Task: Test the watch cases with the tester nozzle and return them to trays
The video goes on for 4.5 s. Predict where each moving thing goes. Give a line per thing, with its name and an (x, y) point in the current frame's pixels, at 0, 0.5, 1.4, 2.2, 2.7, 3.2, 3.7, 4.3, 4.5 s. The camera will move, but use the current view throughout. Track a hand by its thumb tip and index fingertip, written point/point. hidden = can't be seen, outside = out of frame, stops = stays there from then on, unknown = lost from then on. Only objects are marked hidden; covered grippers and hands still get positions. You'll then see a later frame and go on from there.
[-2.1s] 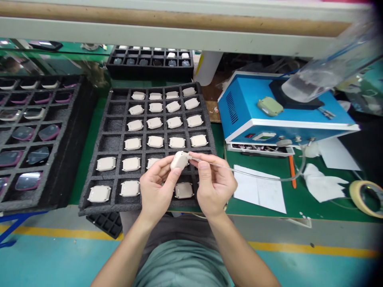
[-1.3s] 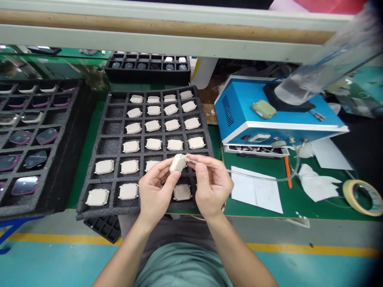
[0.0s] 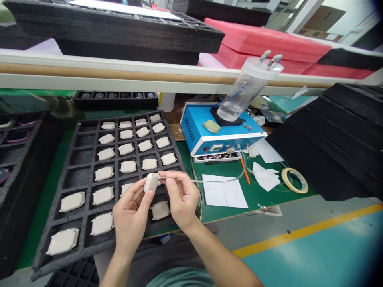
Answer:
beige watch case: (151, 182) (152, 182) (152, 182) (152, 182) (152, 182) (151, 186) (141, 201) (93, 240) (26, 234)
tester nozzle with clear tube: (205, 182) (204, 182) (204, 182) (204, 181) (205, 182) (205, 184) (201, 199) stops
left hand: (155, 189)/(148, 180) (156, 189)/(149, 179) (156, 189)/(149, 179) (156, 189)/(149, 179) (156, 189)/(149, 179) (152, 193)/(149, 182) (144, 206)/(143, 193) (96, 246)/(89, 248) (33, 239)/(28, 223)
right hand: (168, 180)/(164, 177) (169, 180)/(165, 177) (169, 180)/(165, 177) (169, 180)/(165, 178) (169, 180)/(165, 178) (169, 184)/(169, 173) (152, 203)/(146, 202) (131, 215)/(130, 217) (136, 199)/(135, 203)

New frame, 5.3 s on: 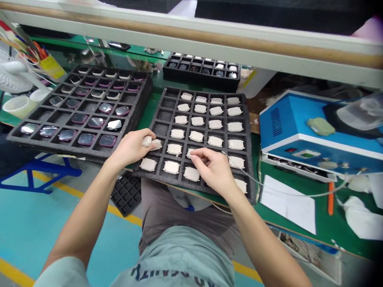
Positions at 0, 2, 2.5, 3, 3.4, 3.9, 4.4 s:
beige watch case: (147, 141) (155, 137) stops
beige watch case: (156, 144) (179, 157) (186, 160) (194, 163) (207, 161) (206, 158) (202, 157)
left hand: (157, 144)/(156, 141) (181, 150)/(182, 151) unknown
right hand: (193, 157)/(188, 156) (197, 169)/(193, 171) (200, 169)/(196, 172) (207, 171)/(202, 173) (215, 166)/(211, 166) (211, 161)/(216, 152) (316, 184)/(304, 189)

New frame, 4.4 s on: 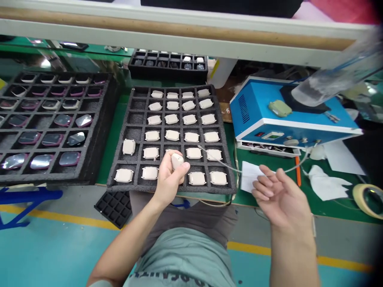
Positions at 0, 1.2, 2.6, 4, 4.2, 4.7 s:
beige watch case: (177, 161) (200, 149) stops
tester nozzle with clear tube: (239, 171) (257, 160) (257, 159) (263, 156) stops
left hand: (192, 162)/(182, 158) (204, 155)/(199, 142) stops
right hand: (281, 167)/(274, 172) (220, 152)/(221, 148) (222, 149)/(219, 147) (223, 146)/(218, 145) stops

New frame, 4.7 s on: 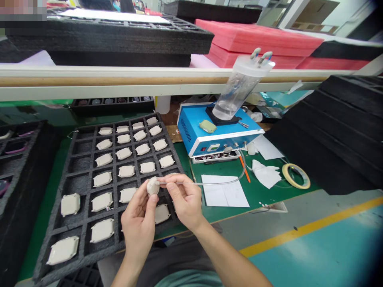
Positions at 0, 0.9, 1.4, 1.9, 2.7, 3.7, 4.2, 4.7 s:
beige watch case: (153, 187) (153, 187) (153, 188) (152, 193) (151, 201) (152, 195) (148, 199) (135, 198)
tester nozzle with clear tube: (205, 184) (205, 184) (204, 185) (203, 194) (202, 204) (197, 195) stops
thin orange tool: (245, 168) (245, 168) (245, 168) (245, 168) (245, 168) (247, 171) (256, 181) (209, 200)
left hand: (156, 194)/(149, 180) (156, 194)/(150, 180) (156, 194)/(150, 181) (150, 199)/(149, 184) (161, 205)/(151, 187) (161, 202)/(147, 190) (157, 207)/(143, 195) (133, 202)/(142, 191)
right hand: (168, 184)/(165, 183) (167, 184)/(164, 183) (168, 184)/(164, 185) (172, 188)/(169, 187) (195, 223)/(194, 207) (247, 173)/(251, 182) (254, 181)/(259, 189) (191, 196)/(192, 193)

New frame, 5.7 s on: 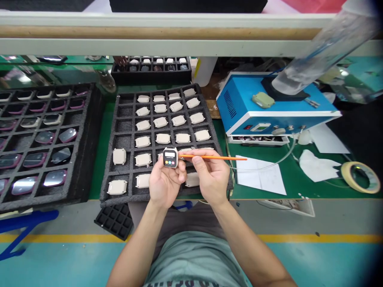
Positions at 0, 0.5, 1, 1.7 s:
beige watch case: (171, 158) (171, 159) (193, 155) (261, 180)
thin orange tool: (214, 157) (215, 157) (322, 157) (363, 152)
left hand: (164, 153)/(180, 156) (165, 154)/(181, 157) (197, 162)/(193, 147) (249, 186)/(281, 168)
right hand: (194, 156)/(191, 156) (193, 156)/(191, 156) (314, 154)/(312, 151) (256, 186)/(250, 166)

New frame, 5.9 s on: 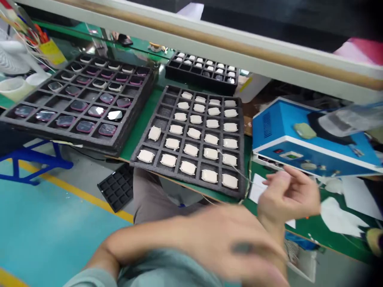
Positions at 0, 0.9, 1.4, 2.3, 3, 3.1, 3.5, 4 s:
beige watch case: (154, 133) (152, 130) (154, 132) (197, 153) (201, 159) (200, 158) (203, 153) (198, 148)
left hand: outside/(275, 272) (158, 136)/(155, 125) (160, 133)/(158, 129) (198, 152)/(205, 150) (204, 159)/(210, 157) (203, 158)/(209, 155) (205, 153)/(209, 149) (210, 156)/(203, 149)
right hand: (284, 173)/(283, 166) (178, 148)/(176, 152) (173, 148)/(174, 153) (210, 157)/(203, 159) (215, 163)/(202, 167) (213, 163)/(201, 167) (207, 155)/(212, 154) (304, 194)/(312, 205)

